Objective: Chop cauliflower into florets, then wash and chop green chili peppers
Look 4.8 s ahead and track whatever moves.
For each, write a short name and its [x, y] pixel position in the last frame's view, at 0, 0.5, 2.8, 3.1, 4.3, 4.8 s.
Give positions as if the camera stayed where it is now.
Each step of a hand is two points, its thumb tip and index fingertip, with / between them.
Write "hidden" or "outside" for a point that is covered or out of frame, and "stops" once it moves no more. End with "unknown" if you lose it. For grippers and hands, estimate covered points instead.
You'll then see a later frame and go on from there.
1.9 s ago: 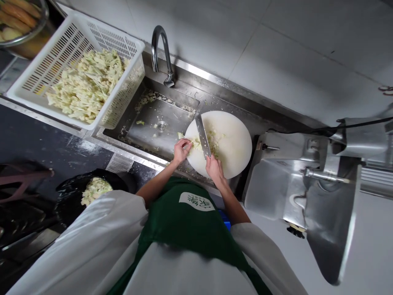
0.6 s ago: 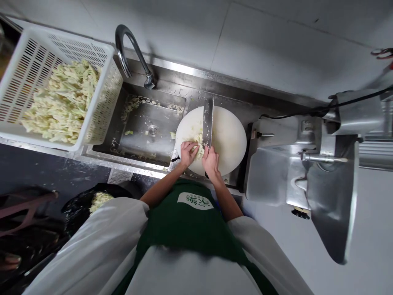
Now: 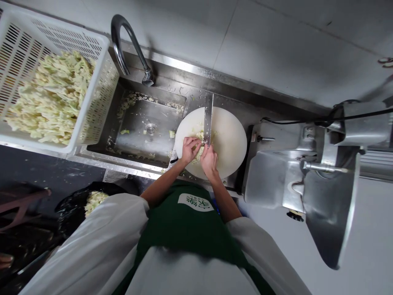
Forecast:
steel cleaver with black handle: [208, 124] [221, 121] [232, 155] [224, 156] [217, 154] [214, 156]
handful of cauliflower florets: [200, 152] [202, 140] [12, 87] hidden hidden hidden
left hand: [201, 144]/[202, 142] [203, 147]/[202, 142] [1, 68]/[0, 72] unknown
right hand: [206, 146]/[205, 147] [218, 137]/[216, 138] [224, 167]/[229, 168] [213, 168]/[220, 169] [205, 157]/[211, 161] [65, 136]/[82, 129]

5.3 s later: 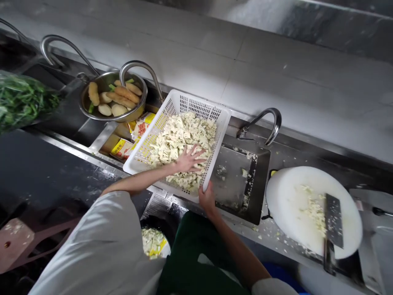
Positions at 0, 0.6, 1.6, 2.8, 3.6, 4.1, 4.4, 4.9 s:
right hand: [202, 185]/[204, 180] [201, 185]/[203, 180] [198, 184]/[201, 180] [263, 217]/[259, 216] [328, 235]/[320, 229] [368, 262]/[360, 252] unknown

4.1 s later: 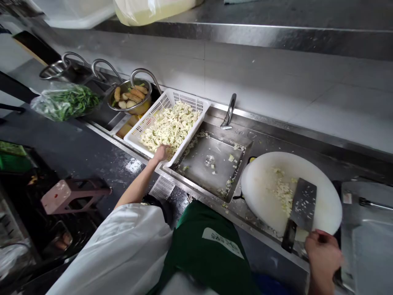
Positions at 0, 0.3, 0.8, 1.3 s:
steel cleaver with black handle: [302, 210] [302, 210] [303, 208] [319, 207]
left hand: [170, 152]/[172, 149] [169, 148]/[168, 144] [188, 157]/[191, 154] [259, 195]/[259, 183]

